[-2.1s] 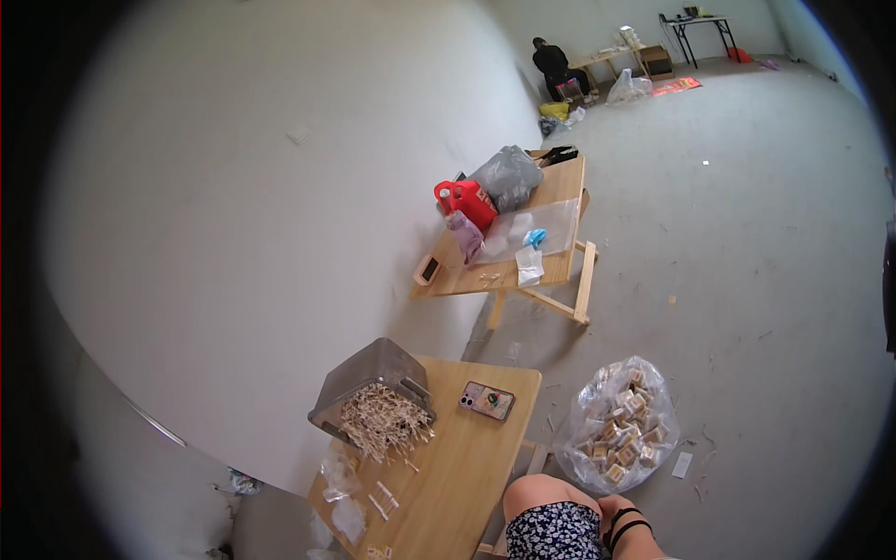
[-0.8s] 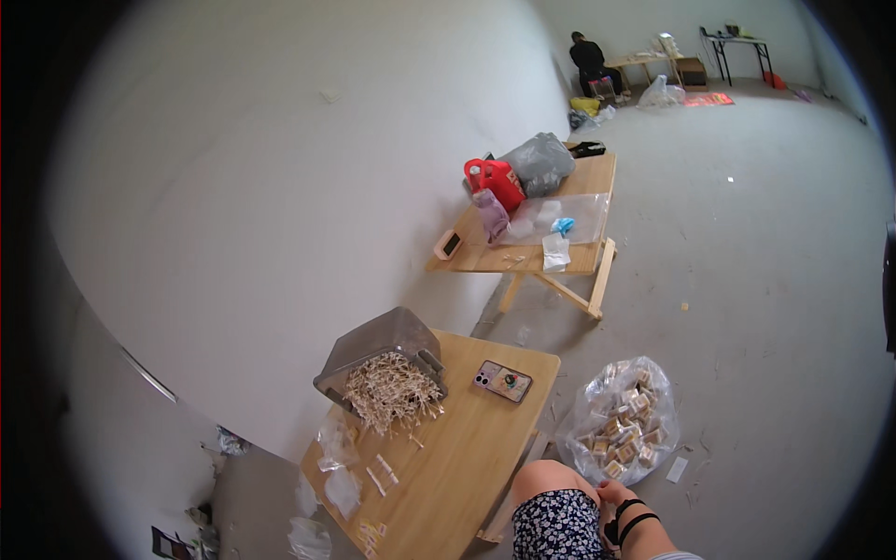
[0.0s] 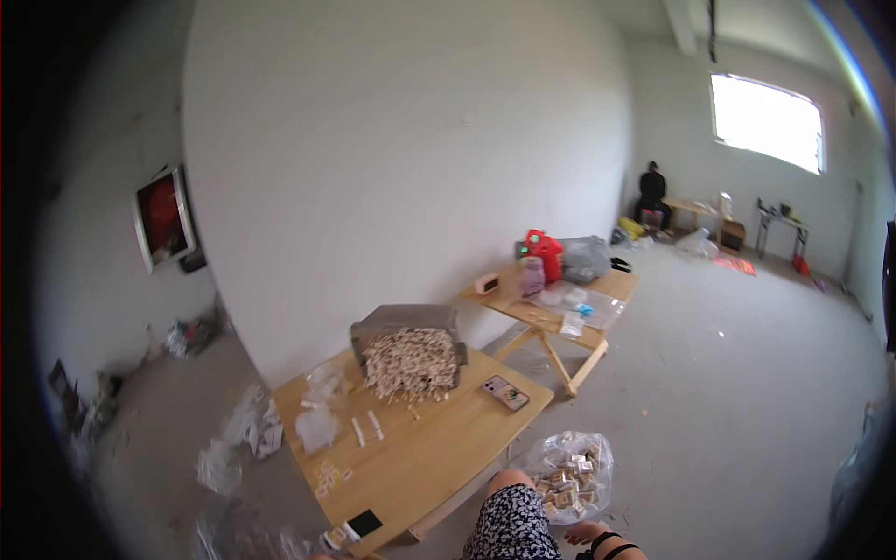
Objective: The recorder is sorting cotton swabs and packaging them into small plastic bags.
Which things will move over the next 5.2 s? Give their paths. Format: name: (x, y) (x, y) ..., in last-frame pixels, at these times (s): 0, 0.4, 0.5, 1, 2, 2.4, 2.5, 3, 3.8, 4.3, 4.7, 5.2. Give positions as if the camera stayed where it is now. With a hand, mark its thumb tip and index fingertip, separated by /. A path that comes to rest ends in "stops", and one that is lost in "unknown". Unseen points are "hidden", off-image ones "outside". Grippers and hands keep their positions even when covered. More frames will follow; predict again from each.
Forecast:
small bunch of cotton swabs: (368, 434) (368, 434) (368, 434) (368, 434) (368, 434) (373, 436) (374, 437) (377, 445) (379, 454) (391, 474) (394, 467) (399, 462)
left hand: outside outside outside (366, 537)/(363, 531) (368, 432)/(366, 432) (366, 433)/(362, 434) (365, 435)/(362, 436) (366, 441)/(363, 441) (365, 456)/(363, 455) (373, 483)/(371, 480) (398, 490)/(375, 465) (399, 486)/(378, 462)
right hand: (564, 536)/(563, 540) (550, 460)/(551, 465) (536, 451)/(536, 455) (449, 498)/(449, 510) (445, 440)/(439, 447) (431, 449)/(430, 454) (430, 449)/(430, 454) stops

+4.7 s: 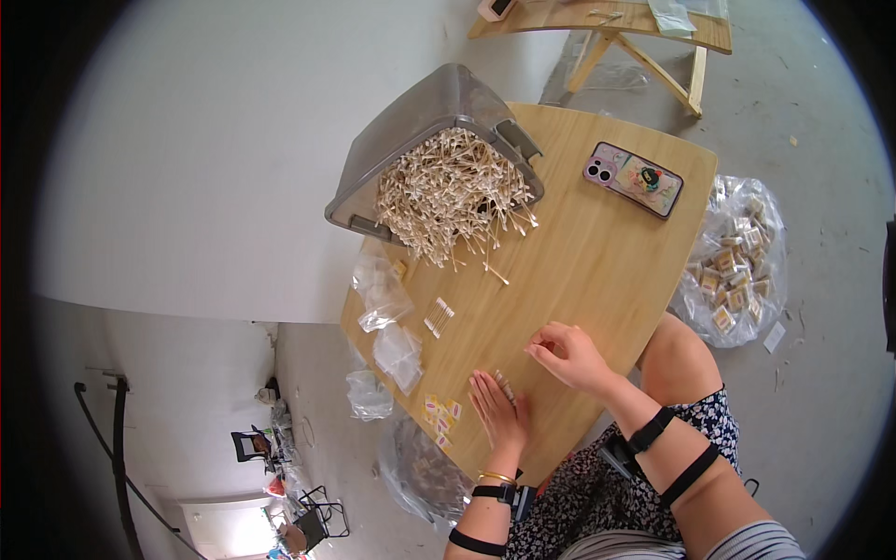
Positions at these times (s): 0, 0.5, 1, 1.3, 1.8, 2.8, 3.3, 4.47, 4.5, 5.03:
left hand: (525, 393)/(483, 374) (524, 389)/(484, 370) (530, 400)/(497, 381) (483, 355)/(450, 340) (466, 329)/(447, 322) (499, 402)/(490, 386) (487, 393)/(479, 378) (492, 414)/(469, 397) (490, 416)/(466, 400) (523, 405)/(487, 389)
right hand: (533, 349)/(534, 348) (531, 350)/(533, 348) (527, 352)/(530, 349) (531, 352)/(533, 349) (528, 355)/(530, 353) (527, 353)/(530, 352) (526, 353)/(529, 351) (528, 383)/(521, 356) (526, 395)/(517, 363) (527, 418)/(514, 374)

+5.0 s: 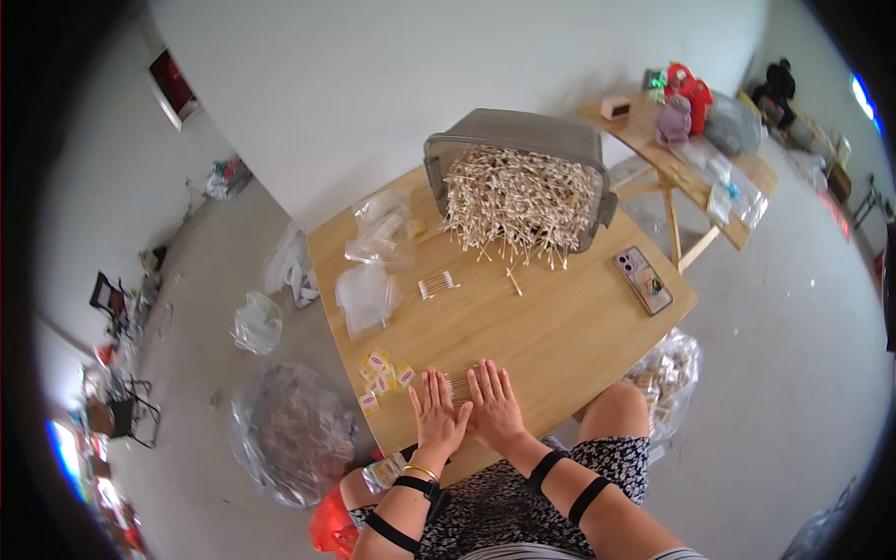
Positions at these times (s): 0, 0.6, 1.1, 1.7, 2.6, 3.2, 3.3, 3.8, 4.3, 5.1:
small bunch of cotton swabs: (459, 388) (477, 381) (476, 387) (469, 395) (435, 448) (417, 457) (422, 454) (409, 460) hidden hidden
small plastic swab bag with yellow label: (384, 472) (384, 472) (384, 472) (384, 472) (407, 461) stops
left hand: (469, 401)/(435, 372) (488, 395)/(466, 360) (476, 403)/(453, 370) (485, 410)/(449, 378) (381, 449)/(387, 459) (376, 451)/(389, 451) (380, 449)/(392, 452) (374, 454)/(387, 458) (374, 456)/(387, 461) (395, 453)/(400, 453)
right hand: (461, 416)/(474, 370) (486, 415)/(504, 365) (488, 419)/(502, 371) (466, 415)/(476, 372) (442, 463)/(436, 427) (420, 477)/(415, 437) (423, 476)/(420, 434) (417, 482)/(415, 437) (455, 481)/(443, 445) (431, 456)/(421, 437)

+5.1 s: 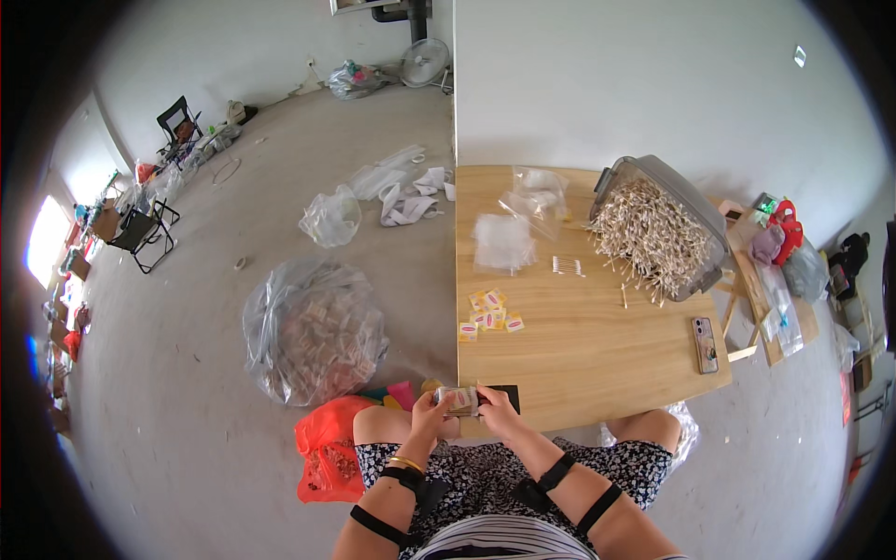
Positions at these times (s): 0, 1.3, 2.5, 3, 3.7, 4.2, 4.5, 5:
small plastic swab bag with yellow label: (456, 402) (401, 404) (575, 473) (599, 482) (575, 487) (576, 483) (576, 468) (591, 462)
left hand: (450, 390)/(450, 393) (404, 399)/(403, 393) (571, 459)/(585, 440) (594, 461)/(604, 412) (581, 469)/(585, 409) (560, 454)/(555, 420) (547, 432)/(542, 423) (567, 429)/(563, 422)
right hand: (478, 407)/(474, 387) (422, 404)/(420, 402) (575, 464)/(572, 455) (606, 451)/(610, 443) (587, 457)/(588, 435) (586, 444)/(585, 432) (587, 434)/(586, 416) (597, 419)/(593, 408)

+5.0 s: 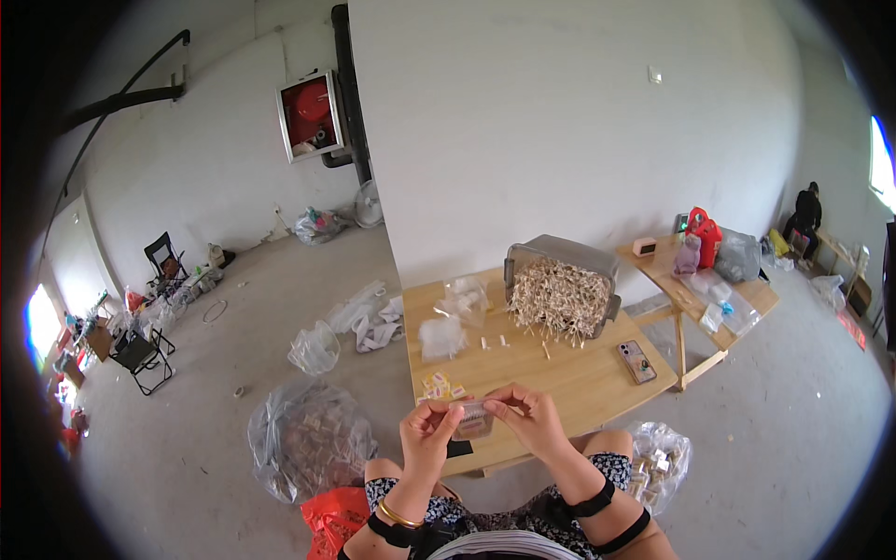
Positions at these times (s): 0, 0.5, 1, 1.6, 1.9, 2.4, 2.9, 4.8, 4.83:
small plastic swab bag with yellow label: (472, 420) (484, 408) (489, 427) (495, 449) (489, 443) (490, 440) (496, 424) stops
left hand: (460, 410)/(458, 408) (476, 399)/(475, 399) (486, 420)/(476, 426) (493, 443)/(482, 446) (489, 439)/(479, 442) (500, 436)/(495, 435) (500, 424)/(491, 416) (499, 422)/(494, 412) (504, 424)/(498, 413)
right hand: (488, 407)/(487, 403) (497, 397)/(500, 393) (496, 419)/(503, 421) (497, 445)/(508, 446) (492, 442)/(498, 436) (500, 429)/(497, 429) (506, 416)/(510, 416) (513, 432)/(512, 425) (514, 432)/(513, 425)

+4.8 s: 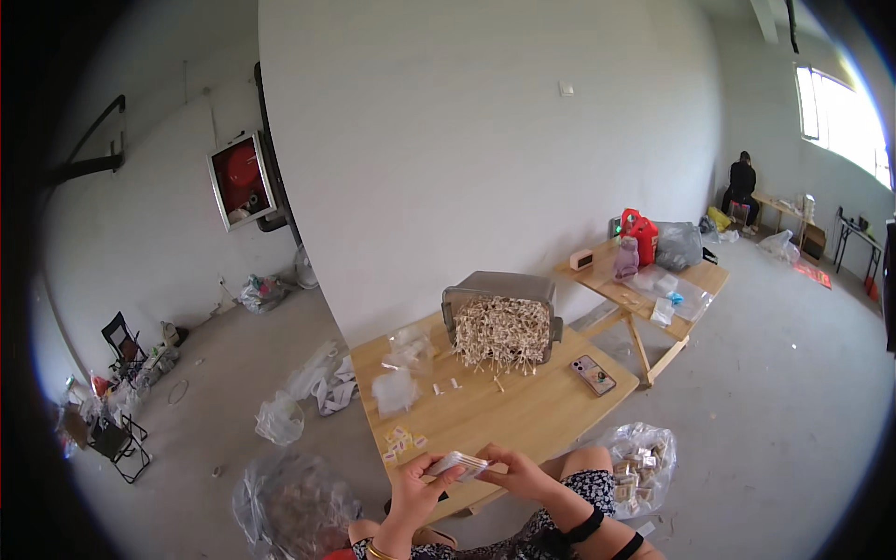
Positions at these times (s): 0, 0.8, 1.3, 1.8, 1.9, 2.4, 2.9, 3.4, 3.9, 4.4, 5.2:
small plastic swab bag with yellow label: (458, 466) (629, 453) hidden hidden hidden hidden hidden hidden hidden hidden hidden
flat black loading card: (435, 497) (426, 493) (416, 500) stops
small empty clear plastic bag: hidden hidden hidden hidden hidden hidden hidden hidden hidden (400, 400) (421, 472)
left hand: (460, 470)/(453, 461) (460, 500)/(452, 471) (438, 505)/(433, 489) (488, 542)/(482, 533) outside outside unknown
right hand: (474, 475)/(473, 468) (624, 445)/(622, 447) (631, 524)/(632, 529) (623, 523)/(623, 528) (628, 528)/(629, 531) (631, 518)/(631, 520) (632, 518)/(632, 520) (630, 507)/(630, 510) (531, 437)/(536, 430) (486, 457)/(494, 437) (484, 454)/(487, 437)

